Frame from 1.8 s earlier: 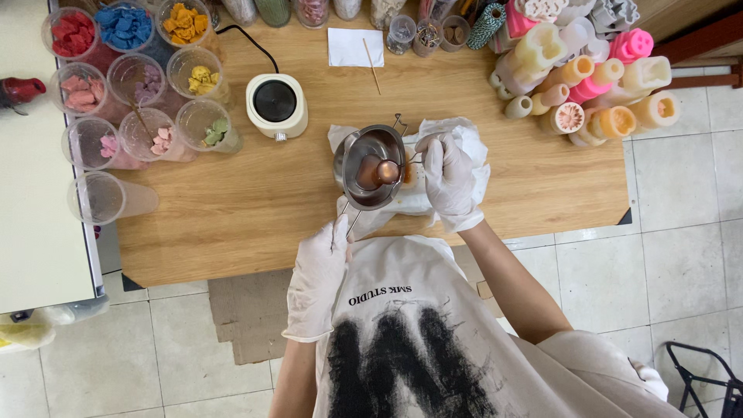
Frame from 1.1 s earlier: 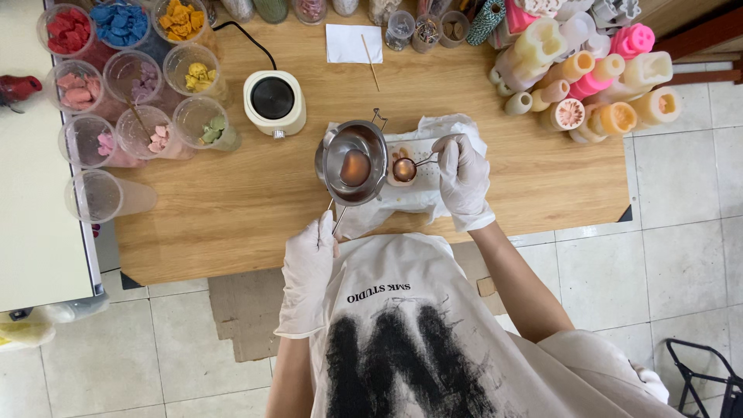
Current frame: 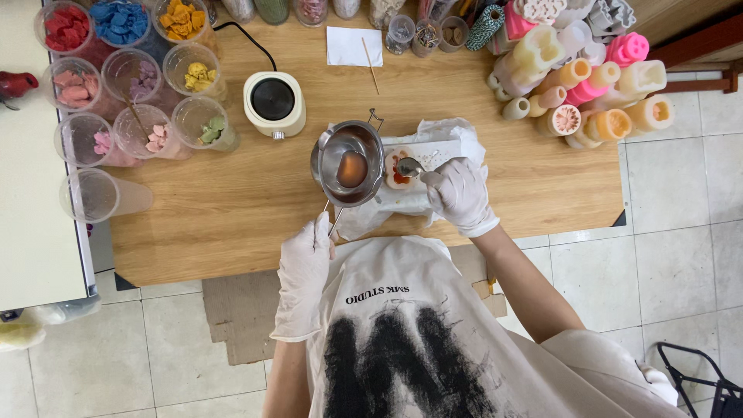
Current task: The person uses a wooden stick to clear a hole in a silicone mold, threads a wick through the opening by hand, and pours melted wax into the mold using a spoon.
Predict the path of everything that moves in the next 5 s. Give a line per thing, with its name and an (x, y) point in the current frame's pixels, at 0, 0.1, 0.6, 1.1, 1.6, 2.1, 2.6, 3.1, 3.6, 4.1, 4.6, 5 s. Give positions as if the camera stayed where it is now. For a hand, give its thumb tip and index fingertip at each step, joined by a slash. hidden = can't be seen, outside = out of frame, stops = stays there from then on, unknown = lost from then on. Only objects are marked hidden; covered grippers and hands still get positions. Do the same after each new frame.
stainless steel melting pot: (349, 164) (349, 163) (357, 165) (371, 168) (375, 170) (377, 170) (376, 171) (374, 169) (364, 165) (350, 166) stops
small metal spoon: (416, 170) (415, 171) (414, 157) (390, 155) (386, 157) (387, 162) (384, 171) (387, 170) (403, 167) (414, 168) stops
left hand: (326, 217)/(333, 240) (327, 218)/(334, 242) (331, 219)/(337, 240) (341, 224)/(346, 247) (346, 227)/(348, 247) (348, 228)/(350, 247) (348, 228)/(350, 249) (346, 224)/(348, 243) (337, 219)/(341, 237) (325, 221)/(332, 238) stops
right hand: (430, 177)/(426, 175) (427, 182)/(424, 178) (461, 137)/(449, 147) (415, 146)/(411, 148) (411, 149)/(405, 149) (418, 147)/(411, 150) (413, 145)/(407, 152) (421, 142)/(412, 149) (440, 141)/(430, 151) (447, 144)/(438, 153) (440, 153)/(436, 157) (426, 176)/(423, 173)

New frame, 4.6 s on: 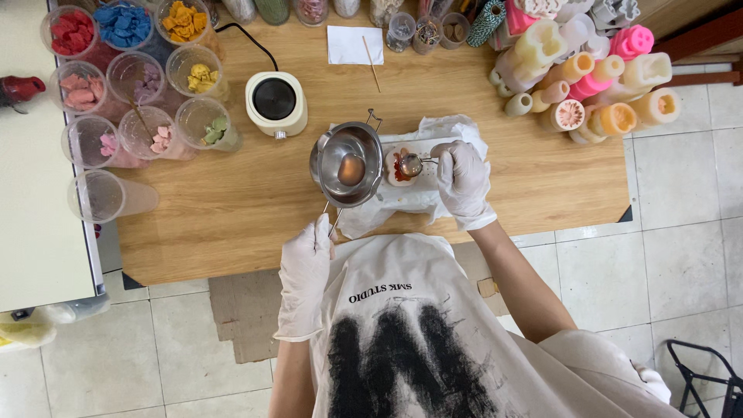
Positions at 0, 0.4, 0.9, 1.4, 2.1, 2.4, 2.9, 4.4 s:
stainless steel melting pot: (348, 164) (349, 164) (353, 165) (366, 168) (371, 169) (372, 167) (374, 167) (368, 166)
small metal spoon: (418, 164) (415, 166) (415, 155) (388, 153) (382, 156) (382, 158) (381, 161) (402, 164)
left hand: (325, 220)/(332, 240) (326, 220)/(333, 240) (329, 221)/(335, 239) (337, 224)/(338, 236) (345, 226)/(340, 232) (345, 227)/(341, 233) (347, 225)/(341, 232) (340, 220)/(338, 226)
right hand: (442, 152)/(438, 156) (428, 175)/(425, 172) (460, 138)/(449, 145) (415, 138)/(410, 143) (406, 148)/(401, 149) (407, 146)/(404, 149) (412, 142)/(406, 147) (435, 136)/(427, 146)

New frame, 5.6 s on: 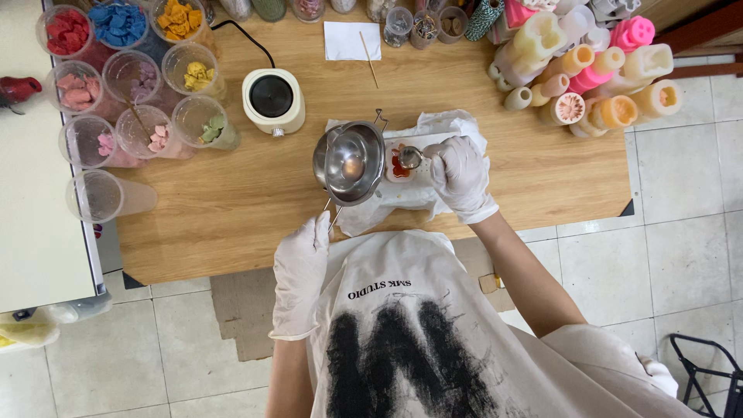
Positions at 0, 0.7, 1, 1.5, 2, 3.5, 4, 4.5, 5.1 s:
stainless steel melting pot: (352, 163) (353, 163) (358, 164) (372, 166) stops
small metal spoon: (417, 157) (412, 156) (404, 148) (385, 149) (382, 154) (381, 161) (380, 163) stops
left hand: (326, 218)/(324, 228) (326, 217)/(322, 223) (329, 219)/(328, 225) (342, 223)/(338, 232) stops
right hand: (430, 155)/(431, 156) (438, 157)/(434, 159) (455, 124)/(440, 134) (413, 136)/(407, 139) (406, 143)/(402, 144) (407, 144)/(401, 145) (406, 143)/(401, 147) stops

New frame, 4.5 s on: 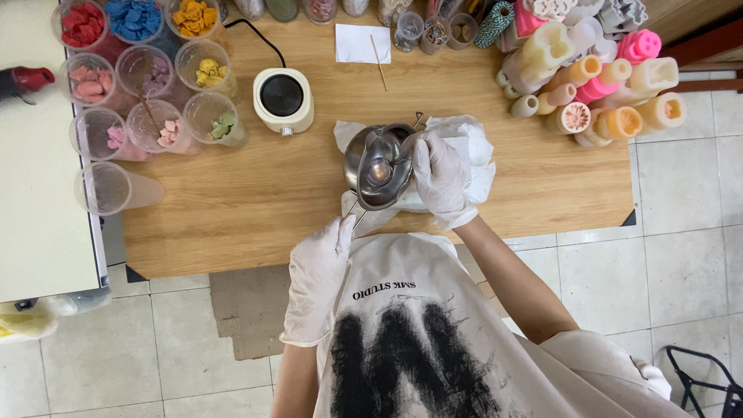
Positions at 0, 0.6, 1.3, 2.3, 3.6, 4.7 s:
stainless steel melting pot: (382, 167) (381, 167) (373, 166) (354, 164) (358, 164) (366, 166)
small metal spoon: (388, 167) (388, 169) (397, 166) (418, 164) (417, 164) (399, 146)
left hand: (350, 222)/(345, 229) (349, 221)/(345, 228) (341, 219)/(339, 226) (327, 218)/(325, 226) (329, 219)/(326, 227) (336, 222)/(331, 230)
right hand: (415, 143)/(408, 148) (418, 140)/(410, 147) (431, 139)/(422, 148) (446, 144)/(439, 149) (433, 190)/(426, 186) (454, 115)/(437, 126)

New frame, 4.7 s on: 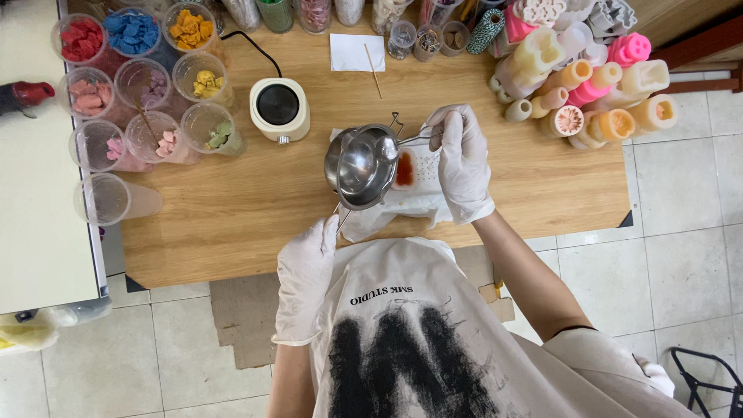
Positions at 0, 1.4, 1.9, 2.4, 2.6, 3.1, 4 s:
small metal spoon: (396, 146) (385, 158) (384, 163) (382, 170) (384, 170) (404, 159) (418, 153)
right hand: (450, 114)/(434, 125) (408, 148)/(403, 149) (405, 143)/(403, 149) (408, 142)/(402, 150) (414, 139)/(406, 147) (444, 127)/(435, 141) (438, 154)/(434, 154)

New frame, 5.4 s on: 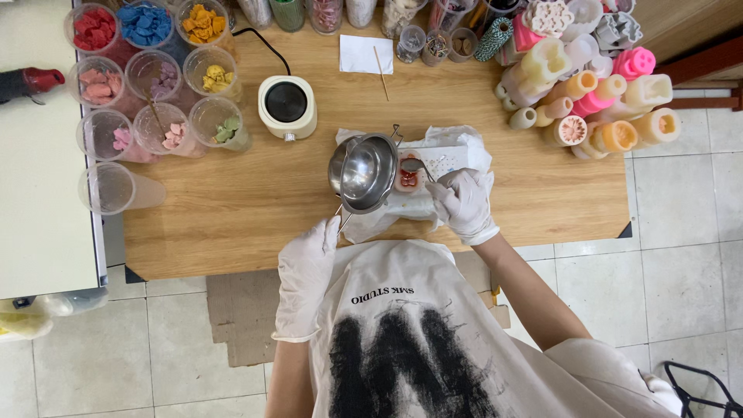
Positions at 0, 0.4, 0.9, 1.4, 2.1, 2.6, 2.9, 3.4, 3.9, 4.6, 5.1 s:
small metal spoon: (418, 167) (396, 163) (381, 164) (381, 164) (380, 169) (379, 174) (378, 178) (381, 178) (417, 163) stops
right hand: (437, 194)/(428, 183) (435, 164)/(426, 165) (404, 162)/(398, 159) (404, 159)/(398, 158) (405, 158)/(401, 158) (406, 156)/(399, 160) (405, 157)/(398, 161) (413, 151)/(404, 159) (463, 137)/(450, 146) (438, 184)/(431, 177) (437, 199)/(430, 190)

